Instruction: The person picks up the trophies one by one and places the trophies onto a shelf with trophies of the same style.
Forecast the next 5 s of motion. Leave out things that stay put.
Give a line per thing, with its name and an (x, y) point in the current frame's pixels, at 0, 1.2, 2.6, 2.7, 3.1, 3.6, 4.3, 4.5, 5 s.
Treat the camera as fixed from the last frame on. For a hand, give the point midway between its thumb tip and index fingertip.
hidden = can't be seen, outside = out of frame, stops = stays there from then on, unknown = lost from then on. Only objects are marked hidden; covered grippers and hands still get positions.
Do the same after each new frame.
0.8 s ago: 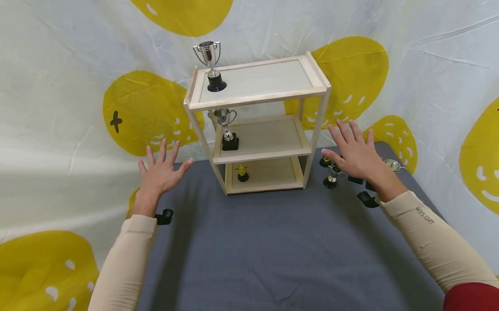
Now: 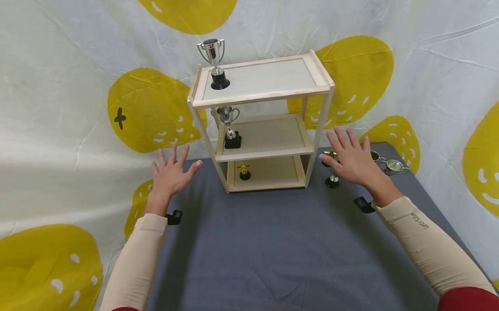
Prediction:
left hand: (197, 153) (207, 148) (215, 145) stops
right hand: (331, 145) (339, 153) (368, 173) (368, 174) (360, 175) (352, 170) (342, 165) stops

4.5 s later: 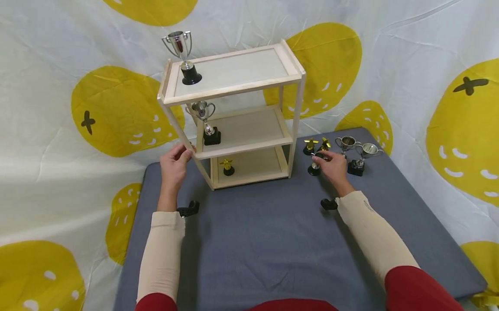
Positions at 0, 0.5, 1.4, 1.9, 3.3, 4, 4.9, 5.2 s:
silver cup trophy with round black base: (316, 165) (316, 165) (315, 165) (316, 166) (314, 168) (310, 169) (304, 171) (302, 172)
right hand: (322, 155) (323, 154) (323, 154) (323, 155) (321, 157) (317, 159) (311, 162) (308, 162)

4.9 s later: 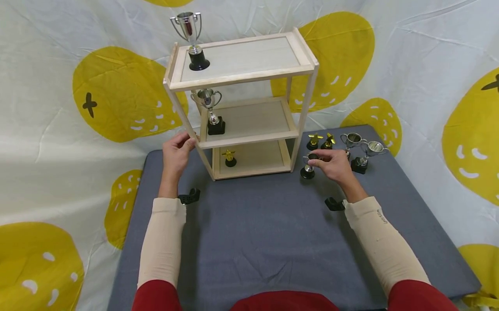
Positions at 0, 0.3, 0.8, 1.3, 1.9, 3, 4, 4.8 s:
silver cup trophy with round black base: (309, 167) (307, 167) (303, 168) (298, 168) (293, 169) (282, 171) (272, 172) (266, 170)
right hand: (315, 158) (313, 158) (309, 158) (304, 159) (297, 160) (285, 162) (275, 162) (269, 161)

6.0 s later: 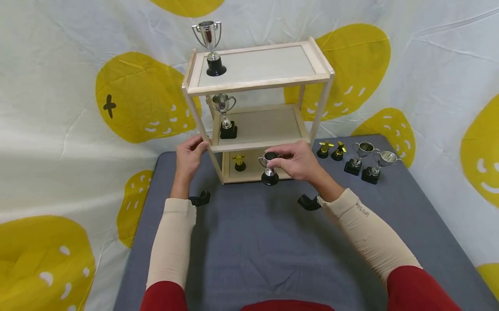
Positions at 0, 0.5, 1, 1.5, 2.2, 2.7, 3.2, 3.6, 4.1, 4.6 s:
silver cup trophy with round black base: (270, 169) (267, 166) (265, 160) (264, 155) (263, 148) (261, 141) (259, 132) (257, 125) (258, 116) (256, 110)
right hand: (272, 160) (269, 155) (267, 150) (266, 143) (264, 135) (263, 127) (260, 117) (259, 108) (259, 98) (255, 91)

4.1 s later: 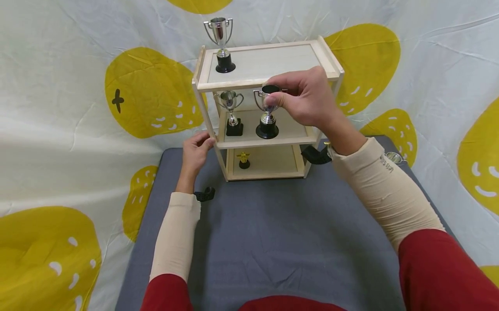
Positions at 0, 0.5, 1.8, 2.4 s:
silver cup trophy with round black base: (268, 113) (266, 107) (265, 84) (267, 74)
right hand: (270, 96) (266, 89) (266, 59) (267, 48)

